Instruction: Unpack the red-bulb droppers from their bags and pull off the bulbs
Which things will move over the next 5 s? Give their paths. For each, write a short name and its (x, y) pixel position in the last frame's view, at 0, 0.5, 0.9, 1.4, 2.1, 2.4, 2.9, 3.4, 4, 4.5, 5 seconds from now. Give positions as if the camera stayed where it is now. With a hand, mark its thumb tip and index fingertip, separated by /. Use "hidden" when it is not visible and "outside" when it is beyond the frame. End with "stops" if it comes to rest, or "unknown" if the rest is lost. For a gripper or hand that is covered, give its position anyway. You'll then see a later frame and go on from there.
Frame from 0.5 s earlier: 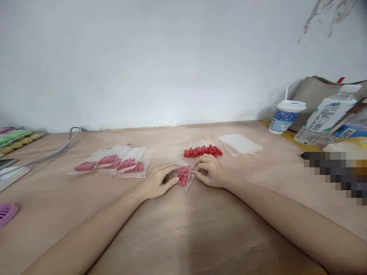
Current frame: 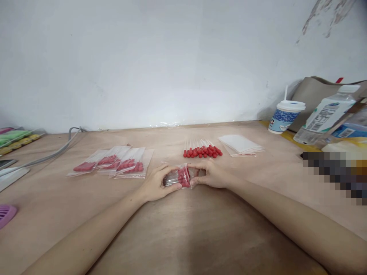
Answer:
bunch of red-bulb droppers: hidden hidden (182, 174) (184, 172) (190, 168) (192, 169) (213, 158) (181, 160) (179, 150) stops
left hand: (180, 186)/(181, 168) (181, 186)/(179, 168) (181, 186)/(176, 174) (180, 187)/(179, 166) (180, 186)/(179, 165) unknown
right hand: (191, 183)/(185, 174) (189, 185)/(182, 167) (188, 186)/(182, 172) (188, 176)/(185, 176) (193, 171)/(192, 170) (197, 169)/(196, 167) (225, 153)/(223, 151) (182, 163)/(177, 161) (204, 172)/(200, 171) stops

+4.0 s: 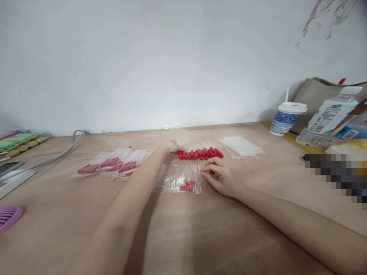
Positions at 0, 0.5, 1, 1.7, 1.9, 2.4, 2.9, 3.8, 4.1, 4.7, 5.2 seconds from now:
clear zip bag with red seal line: (178, 179) (178, 179) (178, 179) (179, 177) (179, 178) (182, 178) (185, 178) stops
bunch of red-bulb droppers: (183, 186) (183, 186) (183, 186) (184, 185) (184, 185) (195, 178) (204, 172) (192, 151) (192, 152) (194, 150) (195, 150)
left hand: (192, 148)/(185, 152) (185, 149)/(181, 151) (182, 150)/(181, 151) (182, 188)/(186, 173) (183, 189)/(186, 174) (183, 190)/(186, 173) (182, 197)/(189, 179) unknown
right hand: (205, 174)/(201, 173) (205, 175)/(201, 174) (205, 176)/(201, 175) (196, 183)/(194, 188) (194, 186)/(193, 186) (198, 184)/(197, 178) (210, 166)/(211, 163) (192, 152)/(187, 152) (191, 153)/(186, 152) (194, 153)/(191, 149) (204, 184)/(196, 176)

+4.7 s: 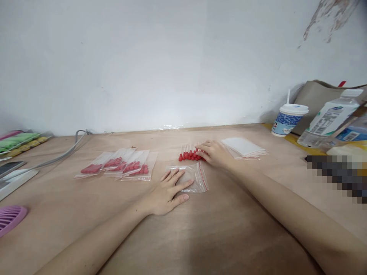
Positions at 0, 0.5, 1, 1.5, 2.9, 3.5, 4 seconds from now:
clear zip bag with red seal line: (187, 178) (189, 179) (194, 187) hidden (241, 145) stops
clear zip bag with red seal line: (134, 164) (134, 164) (134, 164) (134, 164) (158, 162) (176, 180) (202, 172)
right hand: (197, 153)/(194, 149) (207, 184)/(199, 176) (205, 181)/(210, 173) unknown

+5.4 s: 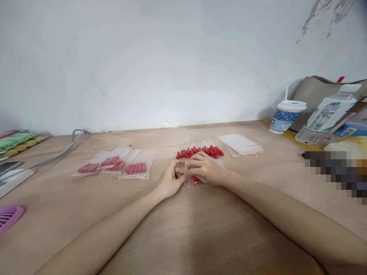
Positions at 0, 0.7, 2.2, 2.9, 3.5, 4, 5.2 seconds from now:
bunch of red-bulb droppers: hidden hidden (197, 175) (196, 176) (196, 176) (196, 178) (179, 170)
left hand: (189, 175)/(185, 165) (190, 175)/(185, 167) (192, 181)/(197, 172) (193, 180)/(193, 177) (192, 180)/(194, 179) (194, 183)/(196, 178) (173, 170)/(174, 165)
right hand: (190, 172)/(183, 175) (189, 174)/(184, 173) (209, 175)/(207, 166) (208, 174)/(207, 168) (209, 173)/(208, 169) (209, 174)/(207, 169) (209, 177)/(207, 168)

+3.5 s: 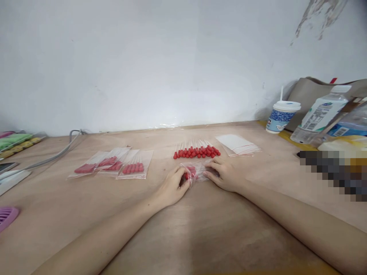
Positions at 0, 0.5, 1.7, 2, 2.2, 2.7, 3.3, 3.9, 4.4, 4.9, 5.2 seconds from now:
bunch of red-bulb droppers: (193, 176) (192, 178) (176, 170) (146, 151) (149, 141) (171, 150) (170, 153) stops
left hand: (189, 180)/(191, 179) (191, 183)/(193, 178) (170, 169)/(171, 165) (142, 152)/(142, 147) (146, 145)/(146, 140) (168, 157)/(172, 155) (171, 161)/(172, 152) (172, 168)/(174, 166) (187, 179)/(188, 172) (185, 178)/(190, 170) (189, 178)/(190, 174)

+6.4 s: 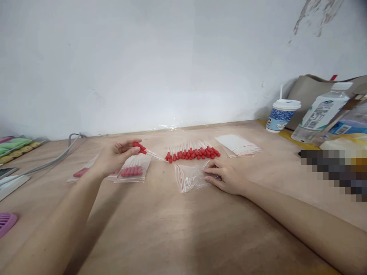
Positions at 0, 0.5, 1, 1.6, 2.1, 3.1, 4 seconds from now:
clear zip bag with red seal line: (194, 177) (194, 178) (194, 177) (194, 177) (195, 179) (201, 185) (205, 185)
bunch of red-bulb droppers: (147, 151) (169, 142) (175, 150) (169, 155) stops
left hand: (142, 150)/(143, 142) (167, 144)/(170, 142) (175, 152)/(178, 151) (173, 161)/(171, 152) (170, 158)/(170, 154) (180, 197)/(183, 194) (167, 177)/(166, 174)
right hand: (208, 178)/(202, 173) (208, 178)/(202, 173) (208, 178)/(203, 173) (207, 179)/(202, 173) (210, 173)/(204, 170) (206, 174)/(207, 173) (209, 180)/(215, 177)

